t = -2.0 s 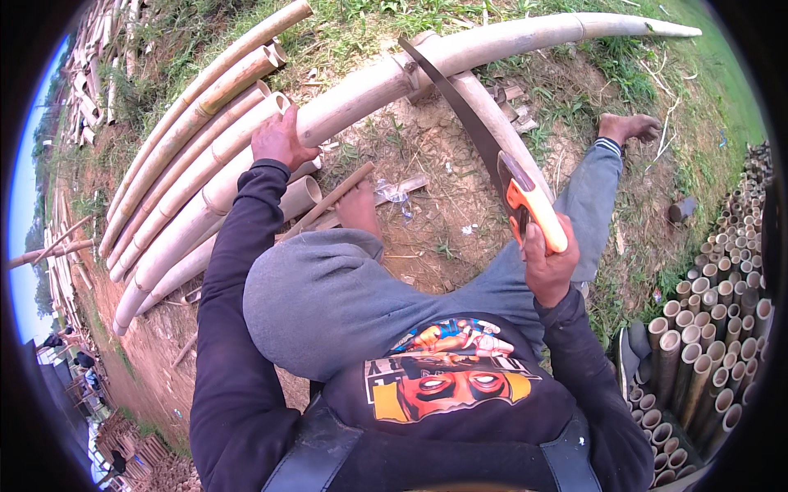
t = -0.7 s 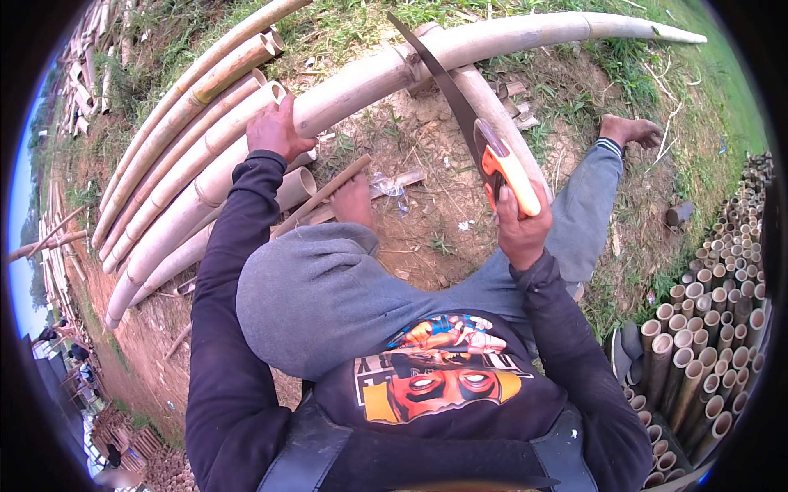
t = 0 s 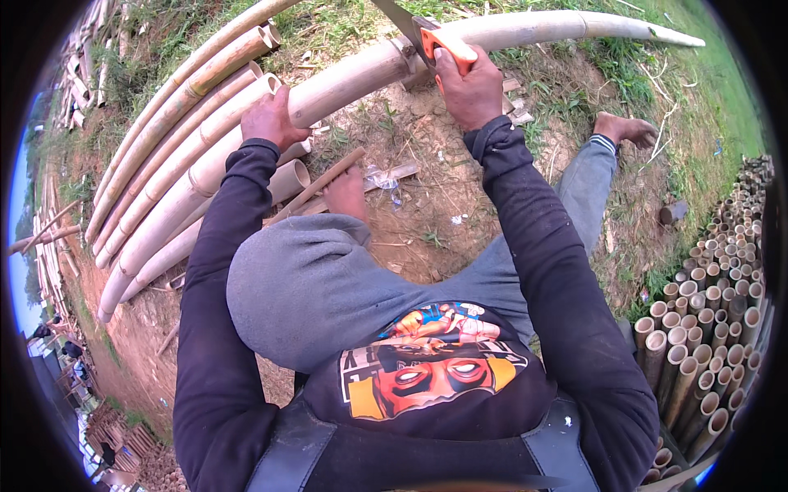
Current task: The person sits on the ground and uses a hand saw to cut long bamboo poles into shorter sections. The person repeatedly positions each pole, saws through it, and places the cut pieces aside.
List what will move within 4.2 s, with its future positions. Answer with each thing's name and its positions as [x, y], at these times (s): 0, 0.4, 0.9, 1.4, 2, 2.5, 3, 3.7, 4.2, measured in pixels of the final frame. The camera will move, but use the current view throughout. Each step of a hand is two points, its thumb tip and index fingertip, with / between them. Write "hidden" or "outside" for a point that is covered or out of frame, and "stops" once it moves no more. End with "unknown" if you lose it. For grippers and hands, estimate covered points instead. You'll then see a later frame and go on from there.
hand saw with orange handle: [421, 33] [483, 146] [491, 158] [480, 134] [490, 147] [465, 106] [420, 37] [444, 74] [476, 132]
right hand: [440, 64]/[449, 58] [508, 206]/[513, 194] [515, 234]/[520, 220] [507, 205]/[509, 191] [517, 221]/[521, 208] [490, 169]/[494, 157] [449, 60]/[459, 53] [479, 105]/[482, 89] [506, 181]/[512, 155]

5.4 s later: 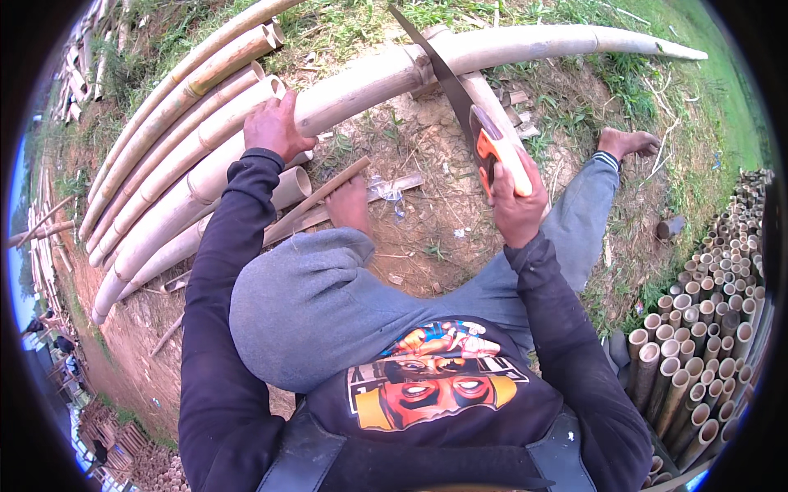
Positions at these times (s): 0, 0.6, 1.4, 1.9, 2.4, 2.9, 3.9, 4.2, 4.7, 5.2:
hand saw with orange handle: [468, 111] [452, 84] [450, 75] [430, 43] [431, 42] [443, 60] [484, 152] [445, 70] [433, 48] [438, 51]
right hand: [497, 159]/[506, 134] [475, 128]/[486, 106] [472, 128]/[483, 106] [449, 67]/[457, 56] [447, 72]/[458, 59] [461, 97]/[472, 78] [509, 208]/[522, 180] [466, 113]/[474, 95] [451, 76]/[456, 67] [458, 70]/[457, 64]

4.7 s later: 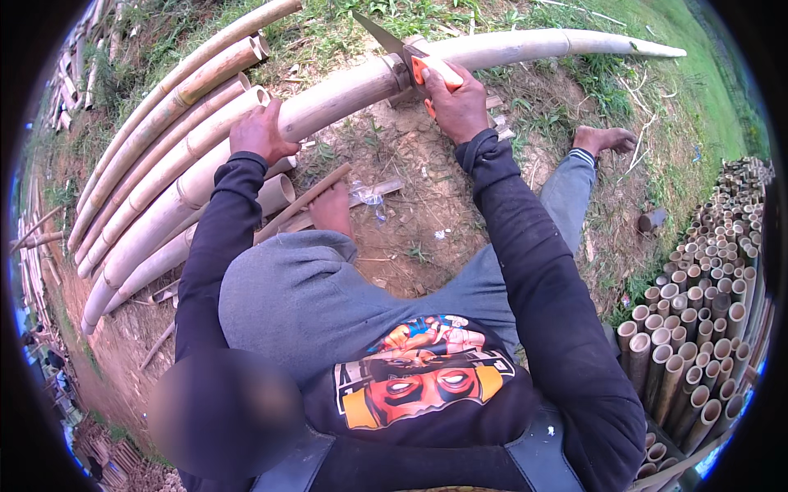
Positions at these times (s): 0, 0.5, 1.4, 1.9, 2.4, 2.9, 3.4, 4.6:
hand saw with orange handle: [409, 57] [413, 59] [476, 170] [473, 168] [456, 140] [429, 97] [409, 65] [437, 109]
right hand: [426, 82]/[431, 74] [431, 76]/[431, 70] [498, 226]/[501, 220] [503, 230]/[503, 219] [478, 185]/[478, 178] [450, 144]/[451, 140] [428, 97]/[432, 99] [456, 149]/[459, 145]

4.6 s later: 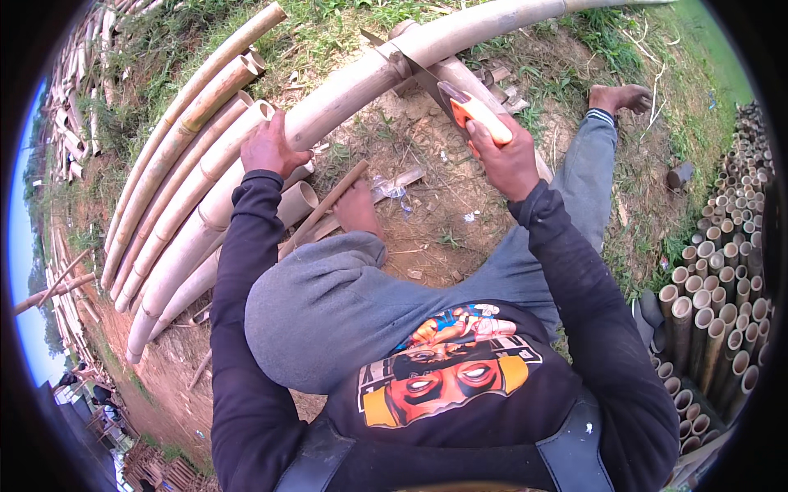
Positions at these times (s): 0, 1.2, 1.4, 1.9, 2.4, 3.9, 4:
hand saw with orange handle: [442, 91] [477, 140] [437, 91] [470, 132] [494, 154] [473, 143] [482, 156]
left hand: [306, 152]/[280, 111] [305, 156]/[279, 114] [304, 156]/[278, 116] [303, 156]/[276, 117] [302, 161]/[277, 122] [306, 167]/[283, 130] [306, 167]/[283, 132]
right hand: [469, 129]/[471, 125] [510, 204]/[512, 197] [461, 127]/[464, 125] [495, 177]/[501, 169] [517, 210]/[523, 207] [481, 177]/[489, 172] [497, 200]/[505, 192]

